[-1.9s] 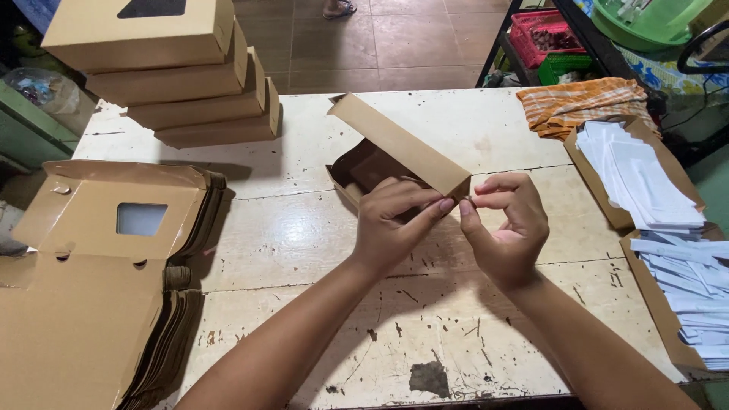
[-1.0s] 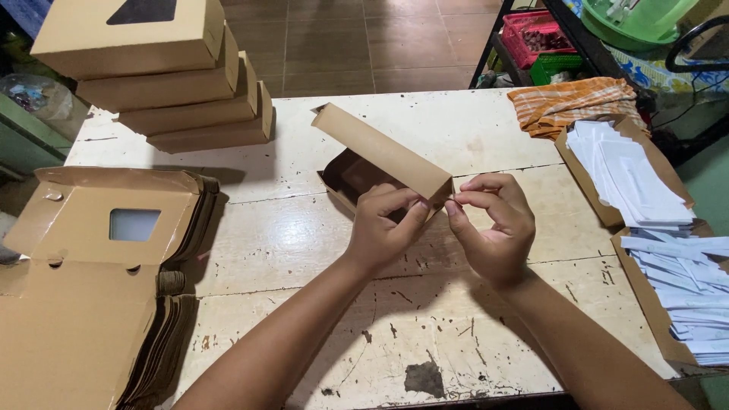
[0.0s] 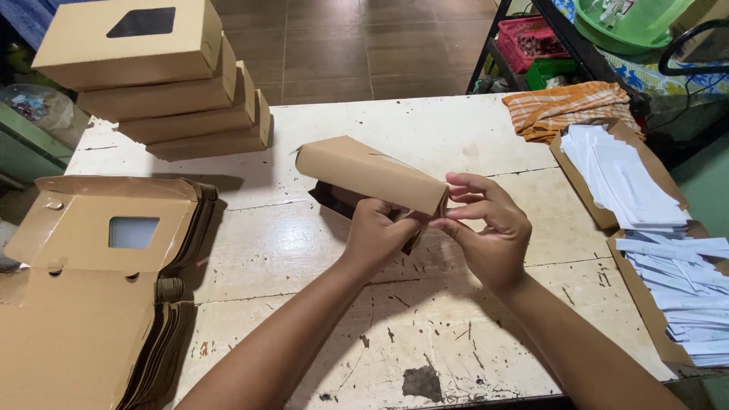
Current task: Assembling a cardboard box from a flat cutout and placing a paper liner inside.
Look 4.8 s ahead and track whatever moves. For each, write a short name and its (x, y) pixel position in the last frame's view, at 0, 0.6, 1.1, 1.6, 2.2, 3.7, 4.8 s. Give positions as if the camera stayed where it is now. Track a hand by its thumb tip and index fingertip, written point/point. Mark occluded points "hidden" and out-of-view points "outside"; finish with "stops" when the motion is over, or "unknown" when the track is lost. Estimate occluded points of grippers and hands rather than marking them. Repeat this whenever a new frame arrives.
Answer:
brown cardboard box with window: (367, 182) (433, 182) (437, 195) (482, 197) (481, 184) (486, 185) (449, 174)
left hand: (426, 211)/(420, 232) (372, 184)/(376, 173) (369, 172)/(367, 165) (418, 200)/(416, 198) (410, 204)/(412, 198) (430, 206)/(431, 202) (410, 191)/(400, 159)
right hand: (431, 217)/(446, 212) (512, 177)/(533, 169) (518, 159)/(537, 144) (421, 228)/(438, 229) (438, 203)/(442, 206) (438, 204)/(439, 208) (491, 183)/(486, 167)

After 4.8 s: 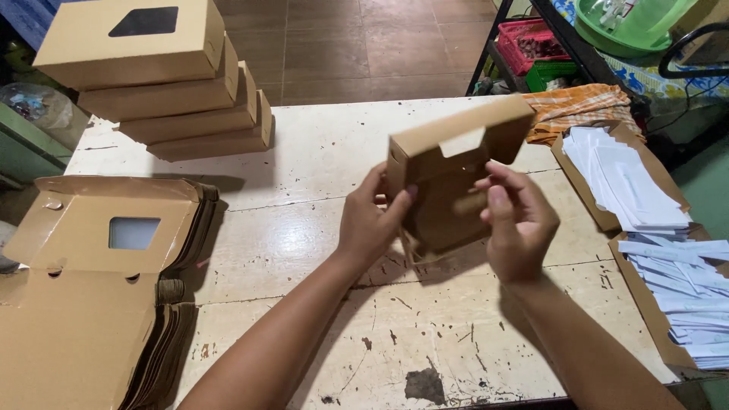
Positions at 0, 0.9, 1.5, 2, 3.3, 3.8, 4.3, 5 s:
brown cardboard box with window: (452, 177) (436, 200) (433, 198) (423, 206) (404, 205) (406, 206) (427, 207) (437, 195)
white paper liner sheet: hidden hidden hidden hidden (641, 179) (688, 163) (618, 128) (418, 236)
left hand: (413, 194)/(402, 162) (386, 201)/(392, 179) (382, 195)/(386, 188) (374, 202)/(378, 197) (371, 197)/(366, 206) (373, 197)/(367, 206) (374, 201)/(372, 199) (380, 193)/(383, 193)
right hand: (494, 186)/(489, 170) (444, 199)/(446, 180) (450, 195)/(459, 172) (487, 192)/(499, 150) (659, 186)/(668, 195) (721, 163)/outside (563, 174)/(569, 185) (377, 285)/(378, 255)

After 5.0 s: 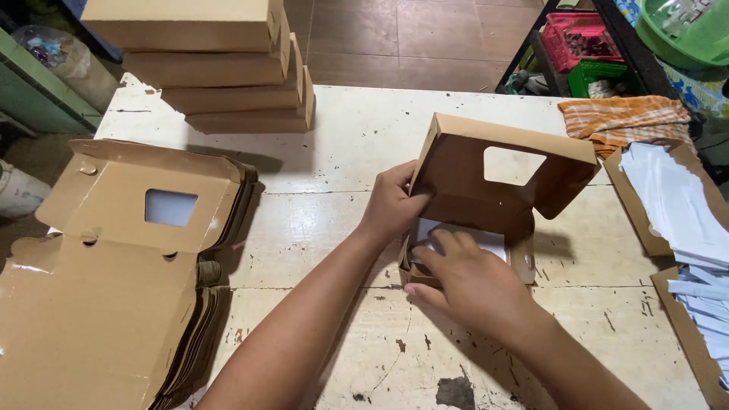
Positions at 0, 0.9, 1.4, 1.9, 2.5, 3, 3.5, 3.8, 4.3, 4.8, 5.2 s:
brown cardboard box with window: (487, 199) (460, 200) (429, 186) (439, 190) (452, 195) (498, 187) (449, 166) (460, 170) (458, 169) (469, 182) (463, 182)
white paper liner sheet: (465, 240) (460, 245) (432, 241) (442, 245) (455, 250) (442, 239) (434, 212) (442, 211) (445, 212) (458, 210) hidden
narrow white paper strip: hidden hidden hidden outside (597, 256) (429, 233) (406, 213) (421, 210) (435, 206) hidden hidden
left hand: (426, 190)/(430, 191) (410, 201)/(414, 196) (409, 183)/(401, 185) unknown
right hand: (417, 286)/(418, 254) (420, 281)/(450, 272) outside outside (614, 264)/(621, 266) (447, 228)/(452, 219) (476, 216)/(498, 205) (394, 288)/(394, 224) (486, 225)/(520, 190) (491, 233)/(522, 147) (485, 233)/(513, 159)

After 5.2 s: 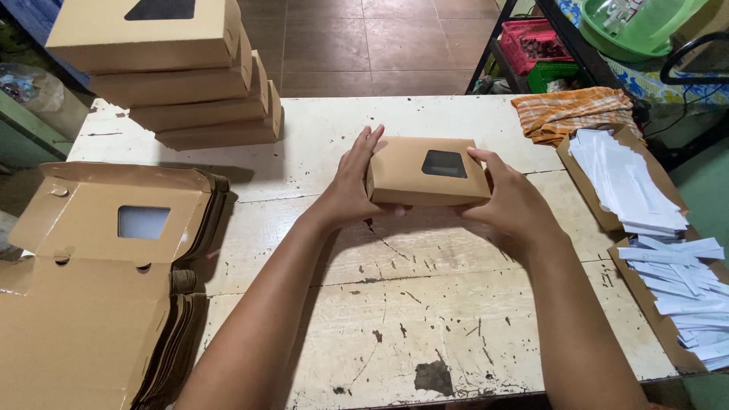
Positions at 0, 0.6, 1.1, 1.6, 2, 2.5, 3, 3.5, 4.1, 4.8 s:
brown cardboard box with window: (427, 174) (437, 167) (446, 170) (452, 174) (455, 174) (457, 173) (457, 172) (437, 176) (417, 198) (403, 224)
left hand: (406, 219)/(383, 126) (386, 208)/(388, 126) (387, 197)/(388, 131) (391, 200)/(396, 140) (394, 203)/(399, 150) (378, 200)/(400, 147) (392, 193)/(400, 150) (397, 182)/(388, 136) (366, 198)/(386, 159) (361, 173)/(375, 174)
right hand: (453, 221)/(472, 150) (431, 206)/(420, 161) (438, 211)/(431, 158) (421, 216)/(426, 161) (400, 215)/(416, 160) (405, 210)/(414, 163) (407, 213)/(414, 165) (471, 165)/(491, 132) (456, 195)/(462, 162) (414, 274)/(403, 191)

